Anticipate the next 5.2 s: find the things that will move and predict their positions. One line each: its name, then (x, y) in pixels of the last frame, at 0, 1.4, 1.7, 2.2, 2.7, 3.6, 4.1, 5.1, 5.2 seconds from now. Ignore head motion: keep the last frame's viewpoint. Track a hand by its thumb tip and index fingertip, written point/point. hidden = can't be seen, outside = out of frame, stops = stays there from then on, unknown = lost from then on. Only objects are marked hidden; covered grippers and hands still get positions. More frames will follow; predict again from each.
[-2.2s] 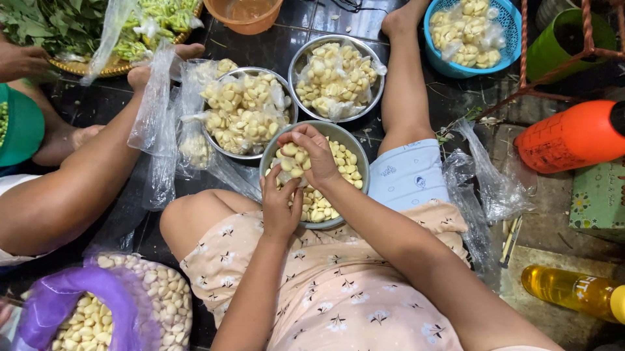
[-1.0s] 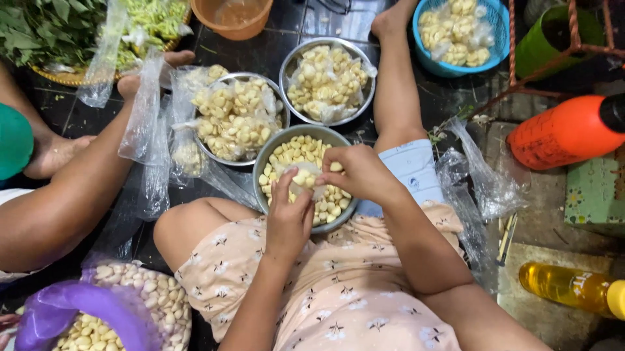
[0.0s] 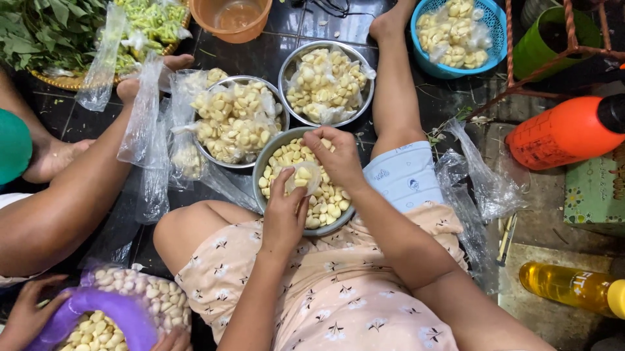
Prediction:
small clear plastic bag of garlic: (303, 178) (302, 164) (300, 164) (294, 165) (288, 201) (317, 196) (306, 183) (314, 196) (315, 196)
left hand: (308, 195)/(306, 193) (308, 189)/(307, 187) (307, 188)/(308, 187) (300, 189)/(301, 186) (325, 209)/(321, 196) (303, 201)/(309, 210) (315, 211)/(306, 219) (303, 197)/(310, 189) (301, 197)/(310, 188)
right hand: (304, 132)/(308, 140) (312, 123)/(295, 118) (314, 136)/(298, 134) (306, 181)/(283, 159) (274, 194)/(256, 186) (317, 193)/(316, 199) (322, 211)/(327, 204) (300, 202)/(302, 184) (302, 202)/(300, 185)

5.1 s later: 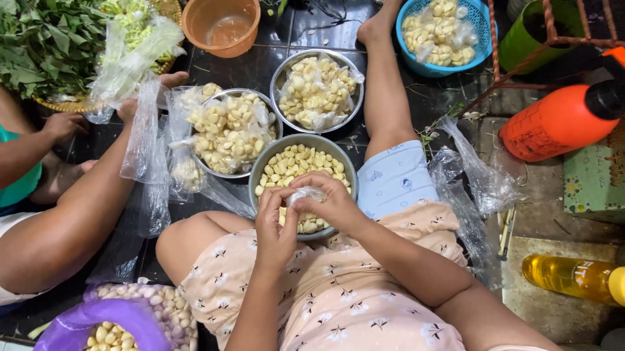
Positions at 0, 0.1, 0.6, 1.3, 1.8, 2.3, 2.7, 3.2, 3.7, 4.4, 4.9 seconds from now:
small clear plastic bag of garlic: (304, 200) (305, 199) (299, 199) (291, 198) (312, 126) hidden hidden hidden hidden hidden hidden
small clear plastic bag for garlic: (474, 164) (474, 164) (474, 164) (474, 164) (474, 164) (474, 144) (448, 98) (312, 189) (304, 161) (282, 162) (292, 178)
left hand: (293, 201)/(300, 193) (291, 201)/(299, 192) (290, 197)/(287, 189) (296, 200)/(295, 201) (253, 193)/(255, 188) (254, 192)/(254, 190) (311, 195)/(310, 184) (282, 190)/(284, 186) (305, 203)/(291, 187) (290, 203)/(286, 203) (296, 208)/(291, 203)
right hand: (291, 206)/(293, 188) (293, 206)/(291, 189) (297, 202)/(294, 200) (293, 195)/(292, 170) (338, 112)/(313, 110) (463, 149)/(478, 135) (448, 154)/(450, 153) (350, 178)/(347, 175) (300, 201)/(300, 195) (305, 216)/(306, 208) (305, 195)/(303, 186)

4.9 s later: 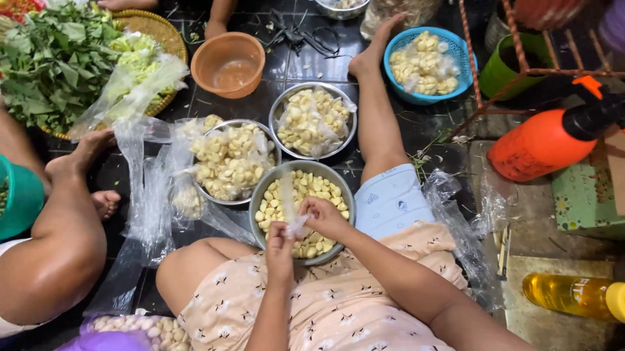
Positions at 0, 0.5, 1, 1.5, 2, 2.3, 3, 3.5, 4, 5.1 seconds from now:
small clear plastic bag for garlic: (289, 203) (285, 224) (292, 218) (281, 226) (308, 227) (264, 214) (236, 211) (244, 211) (267, 209) (292, 212)
handful of peeled garlic cloves: hidden hidden hidden hidden hidden hidden hidden hidden (317, 198) (298, 187)
left hand: (293, 232)/(288, 227) (308, 234)/(306, 227) (292, 229)/(293, 223) (275, 227)/(264, 223) (317, 242)/(308, 236) (274, 233)/(277, 232) (247, 223)/(246, 223) (248, 225)/(248, 220) (279, 227)/(276, 222) (302, 226)/(300, 222)
right hand: (302, 219)/(299, 211) (312, 211)/(305, 201) (305, 225)/(304, 210) (298, 231)/(287, 233) (319, 215)/(314, 220) (288, 195)/(280, 189) (272, 214)/(276, 195) (288, 218)/(289, 205) (308, 179)/(298, 187) (304, 178)/(296, 180)

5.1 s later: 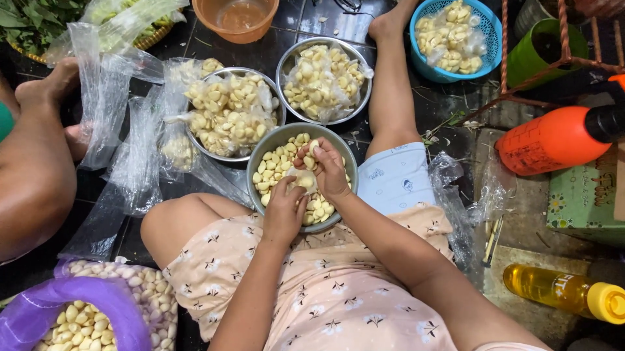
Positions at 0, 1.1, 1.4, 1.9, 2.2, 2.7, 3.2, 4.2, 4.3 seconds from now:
small clear plastic bag for garlic: (301, 181) (280, 171) (280, 185) (274, 172) (277, 179) (279, 174) (286, 177) (279, 177) (278, 178)
handful of peeled garlic cloves: hidden hidden hidden hidden hidden hidden (321, 162) (281, 170) hidden
left hand: (307, 197)/(305, 192) (288, 187)/(286, 184) (287, 206)/(281, 197) (285, 191)/(283, 188) (286, 198)/(284, 190) (289, 193)/(286, 190) (294, 194)/(295, 187) stops
right hand: (318, 146)/(308, 148) (298, 187)/(304, 152) (295, 183)/(307, 163) (289, 197)/(298, 179) (289, 197)/(299, 180) (293, 203)/(297, 189) (323, 141)/(302, 149) (279, 149)/(269, 159) (277, 156)/(258, 163)

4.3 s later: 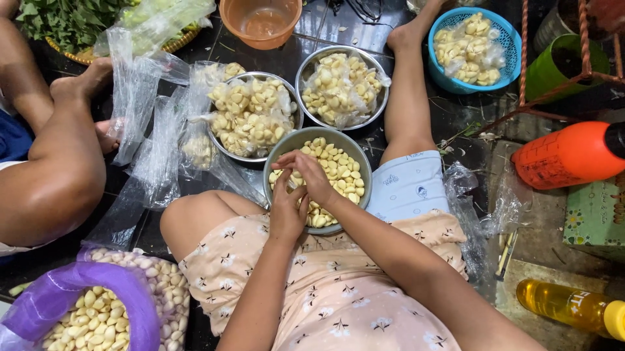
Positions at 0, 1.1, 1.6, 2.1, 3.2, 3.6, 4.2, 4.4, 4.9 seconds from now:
small clear plastic bag for garlic: (294, 178) (313, 189) (337, 198) (337, 214) (320, 192) (332, 183) (335, 200) (329, 207) (328, 202)
left hand: (308, 195)/(309, 189) (311, 172)/(303, 158) (328, 224)/(332, 225) (327, 234)/(320, 240) (310, 201)/(314, 206) (315, 208)/(318, 206) (326, 214)/(334, 212) (319, 204)/(326, 201) (313, 200)/(313, 191)
right hand: (296, 156)/(276, 162) (304, 185)/(304, 172) (394, 147)/(394, 141) (344, 203)/(357, 200) (351, 231)/(337, 227) (338, 200)/(341, 199) (320, 197)/(325, 181) (326, 182)/(319, 189) (322, 198)/(320, 191)

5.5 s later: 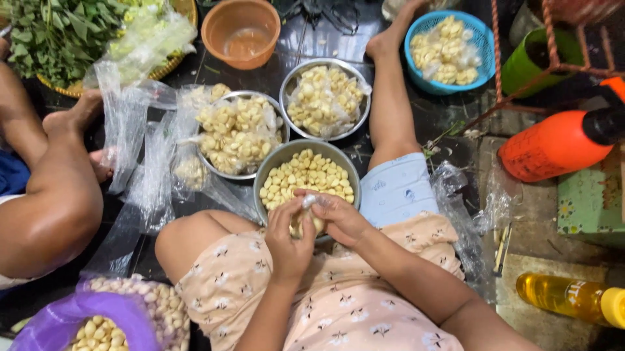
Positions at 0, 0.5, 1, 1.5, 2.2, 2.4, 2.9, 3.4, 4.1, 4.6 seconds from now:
small clear plastic bag for garlic: (306, 217) (310, 213) (301, 210) (337, 108) hidden hidden hidden hidden hidden hidden
empty clear plastic bag: hidden (450, 191) (450, 191) (450, 191) (445, 172) (369, 179) (339, 188) (325, 188) (297, 186) (300, 197)
left hand: (307, 215)/(304, 206) (310, 215)/(309, 210) (283, 200)/(279, 193) (285, 203)/(282, 196) (318, 209)/(318, 200) (333, 211)/(321, 180) (302, 207)/(302, 204) (293, 206)/(293, 201) (307, 218)/(304, 207) (303, 218)/(300, 205)
right hand: (310, 204)/(297, 192) (316, 203)/(296, 191) (297, 213)/(296, 180) (329, 121)/(333, 100) (459, 170)/(458, 168) (367, 200)/(366, 193) (309, 201)/(306, 189) (312, 224)/(303, 208) (315, 203)/(316, 193) (314, 218)/(307, 190)

